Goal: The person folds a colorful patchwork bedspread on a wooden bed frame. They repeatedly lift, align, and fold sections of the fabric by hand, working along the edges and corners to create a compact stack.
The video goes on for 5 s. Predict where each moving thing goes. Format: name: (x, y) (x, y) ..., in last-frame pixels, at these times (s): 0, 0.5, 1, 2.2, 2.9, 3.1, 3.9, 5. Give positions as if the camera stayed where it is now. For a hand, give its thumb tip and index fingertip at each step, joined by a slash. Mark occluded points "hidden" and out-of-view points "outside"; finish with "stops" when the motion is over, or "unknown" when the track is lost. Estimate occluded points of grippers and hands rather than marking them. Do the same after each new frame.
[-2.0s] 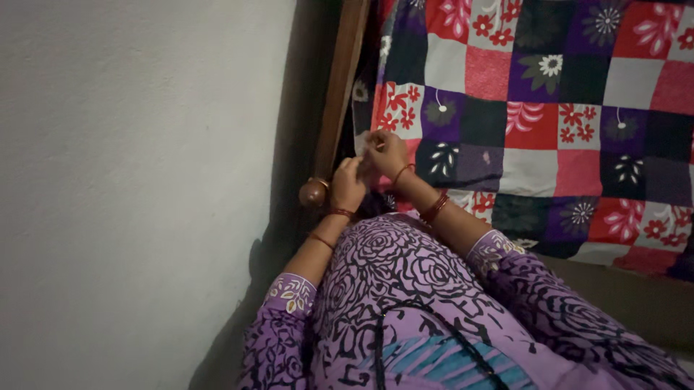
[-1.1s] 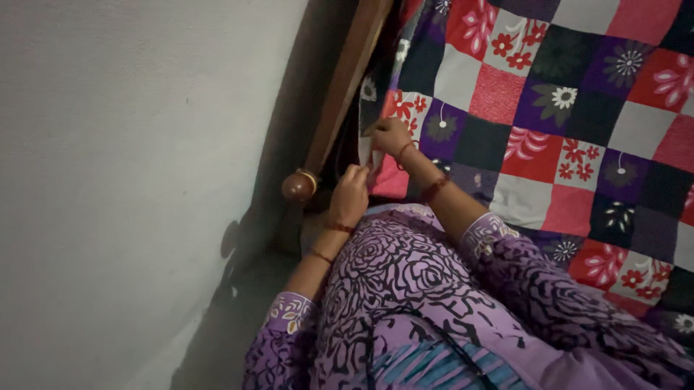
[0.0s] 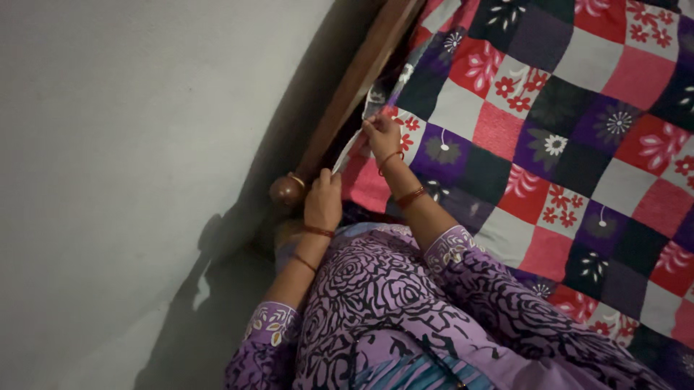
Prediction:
colorful patchwork bedspread: (542, 146) (548, 139) (556, 134) (561, 113) (563, 104) (564, 102) (569, 92) (568, 81)
left hand: (336, 185)/(336, 180) (335, 168)/(334, 164) (373, 116)/(365, 99) (390, 111)/(397, 99) (393, 113)/(406, 97) (392, 115)/(403, 99) (405, 75)/(403, 42) (405, 77)/(409, 71)
right hand: (364, 122)/(367, 122) (368, 120)/(370, 122) (366, 126)/(368, 121) (388, 83)/(393, 83) (395, 88)/(402, 78) (401, 79)/(405, 74) (407, 51)/(409, 46) (414, 40)/(421, 37)

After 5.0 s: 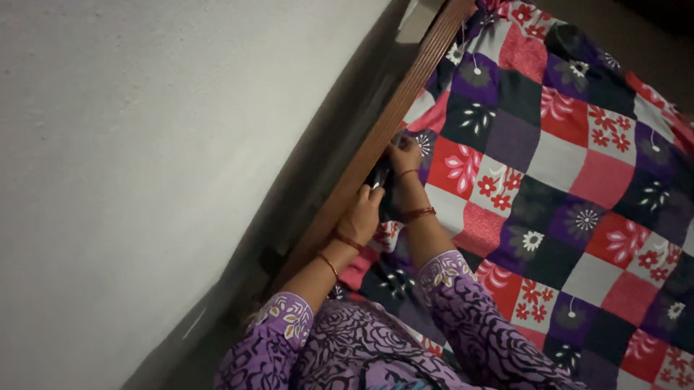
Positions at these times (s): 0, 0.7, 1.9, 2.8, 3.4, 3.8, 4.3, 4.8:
colorful patchwork bedspread: (537, 211) (542, 202) (532, 194) (539, 194) (539, 200) (538, 193) (537, 194) (537, 188)
left hand: (376, 199)/(380, 192) (388, 185)/(384, 154) (390, 178)/(389, 159) (409, 160)/(400, 131) (399, 166)/(395, 142) (401, 158)/(389, 128) (396, 159)/(388, 143) (406, 150)/(398, 145)
right hand: (387, 140)/(394, 136) (387, 131)/(392, 115) (385, 127)/(390, 121) (402, 124)/(403, 107) (389, 123)/(402, 115) (395, 124)/(400, 111) (412, 121)/(420, 108) (414, 118)/(417, 108)

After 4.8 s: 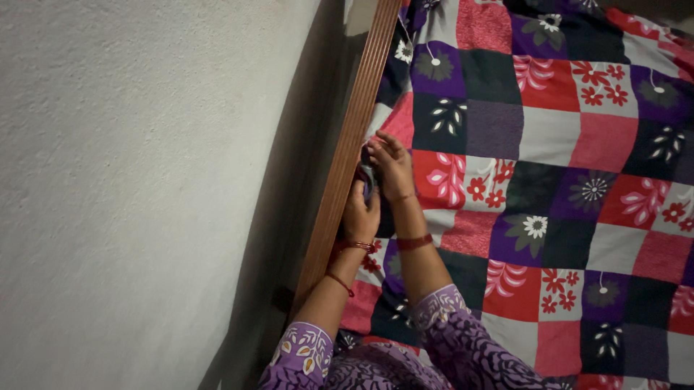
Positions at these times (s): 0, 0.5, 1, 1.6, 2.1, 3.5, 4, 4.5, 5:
colorful patchwork bedspread: (531, 198) (534, 199) (537, 203) (538, 204) (539, 203) (542, 220) (540, 225) (537, 227) (535, 232)
left hand: (377, 186)/(368, 181) (374, 192)/(366, 176) (379, 190)/(367, 168) (366, 190)/(366, 168) (371, 194)/(358, 165) (356, 223)/(352, 206) (363, 248)/(343, 231) (345, 247)/(339, 234) (343, 243)/(353, 239)
right hand: (377, 147)/(378, 133) (368, 178)/(373, 167) (381, 167)/(383, 160) (369, 191)/(375, 179) (359, 182)/(362, 169) (356, 206)/(356, 200) (352, 205)/(352, 194) (342, 208)/(340, 198) (348, 242)/(352, 228)

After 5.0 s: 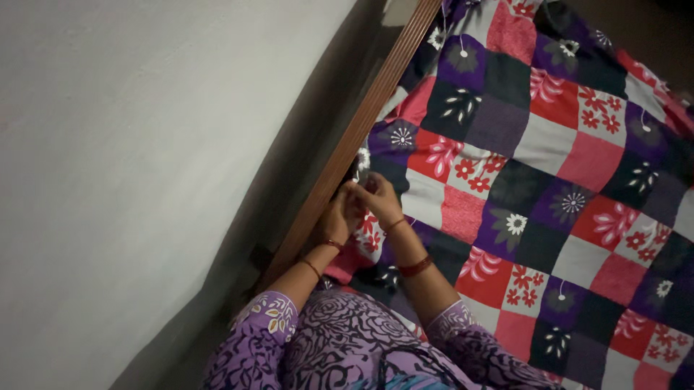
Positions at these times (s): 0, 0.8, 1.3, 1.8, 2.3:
colorful patchwork bedspread: (520, 204) (516, 223) (517, 250) (514, 274) outside
left hand: (346, 189)/(354, 192) (356, 215)/(347, 209) (339, 218)/(332, 214) (330, 251)/(327, 235) (289, 353)/(292, 328)
right hand: (353, 184)/(358, 176) (362, 177)/(364, 175) (354, 211)/(354, 203) (342, 236)/(341, 221) (438, 386)/(440, 338)

